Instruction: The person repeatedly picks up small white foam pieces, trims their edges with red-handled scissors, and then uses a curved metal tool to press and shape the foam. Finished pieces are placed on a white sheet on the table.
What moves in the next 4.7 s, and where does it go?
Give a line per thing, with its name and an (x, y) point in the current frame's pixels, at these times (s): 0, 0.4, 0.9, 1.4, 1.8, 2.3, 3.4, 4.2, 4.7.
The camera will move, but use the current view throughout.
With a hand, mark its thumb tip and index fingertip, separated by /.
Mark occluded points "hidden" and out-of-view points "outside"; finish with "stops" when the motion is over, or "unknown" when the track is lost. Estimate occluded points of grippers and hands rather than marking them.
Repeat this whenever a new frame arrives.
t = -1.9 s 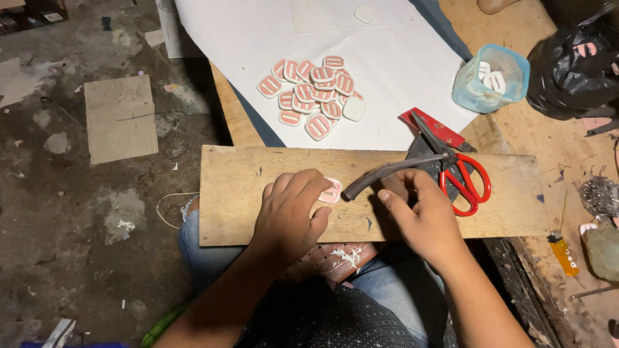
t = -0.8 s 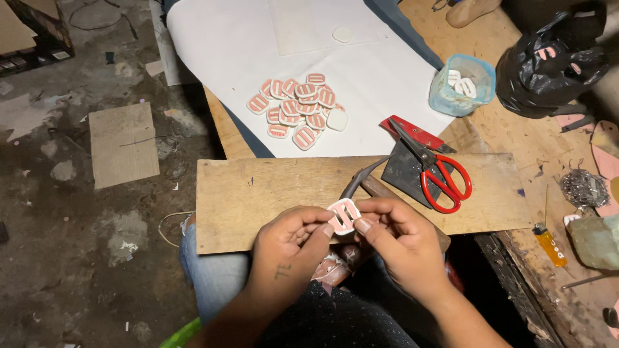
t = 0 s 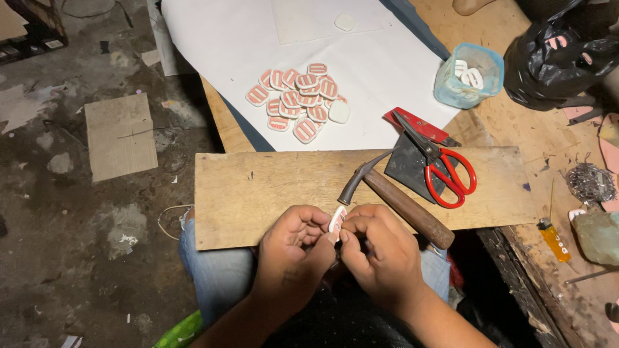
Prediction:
white and pink slotted foam piece: (337, 220) (340, 219) (337, 220) (335, 222) (336, 221) (342, 219) (315, 212) stops
curved-head hammer with wooden handle: (391, 193) (391, 193) (391, 193) (391, 193) (391, 193) (391, 193) (386, 224) (341, 245) (337, 241)
left hand: (335, 236)/(330, 223) (335, 238)/(330, 225) (329, 236)/(327, 221) (332, 238)/(328, 219) (331, 240)/(327, 222) (323, 237)/(329, 229) (307, 217)/(304, 205) (311, 215)/(310, 204) (308, 215)/(314, 210)
right hand: (343, 233)/(348, 226) (343, 235)/(347, 227) (341, 234)/(345, 228) (340, 235)/(346, 230) (338, 238)/(345, 234) (362, 227)/(361, 219) (371, 235)/(371, 209) (340, 252)/(324, 219) (331, 253)/(317, 223)

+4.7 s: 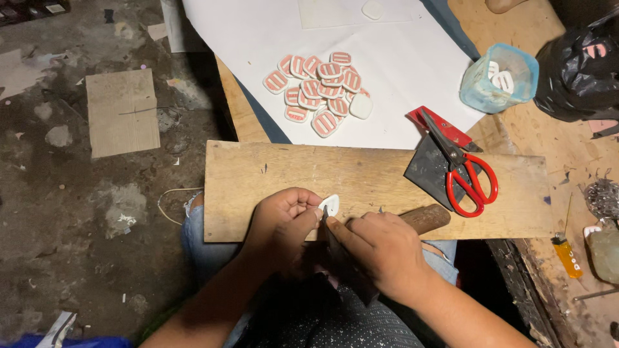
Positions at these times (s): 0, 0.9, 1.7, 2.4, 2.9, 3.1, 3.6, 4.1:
white and pink slotted foam piece: (329, 206) (332, 201) (334, 195) (334, 196) (330, 196) (333, 196) (333, 195) (340, 184)
curved-head hammer with wooden handle: (362, 249) (372, 252) (382, 181) (371, 174) (368, 191) (371, 198) (385, 206) (394, 212)
left hand: (318, 212)/(324, 207) (321, 206)/(322, 201) (320, 209)/(325, 201) (321, 209)/(324, 192) (314, 207)/(325, 194) (315, 199)/(324, 191) (315, 200)/(322, 190) (334, 200)/(334, 182)
right hand: (342, 254)/(330, 222) (351, 242)/(360, 225) (369, 186)/(372, 191) (359, 183)/(362, 176) (351, 208)/(366, 200) (351, 213)/(363, 202) (366, 213)/(372, 185) (392, 224)/(401, 197)

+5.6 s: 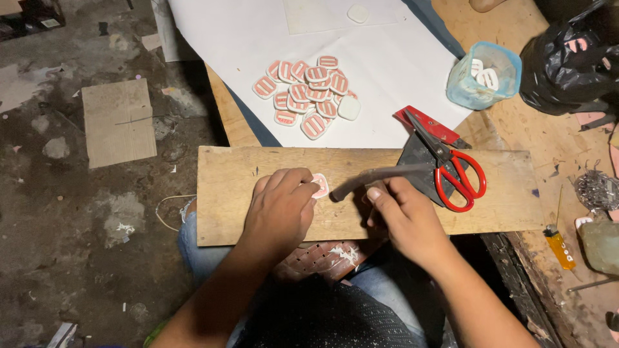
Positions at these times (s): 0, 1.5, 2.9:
curved-head hammer with wooden handle: (379, 185) (353, 189) (380, 250)
right hand: (373, 194)/(370, 194) (334, 200)/(346, 193) (363, 246)/(364, 215)

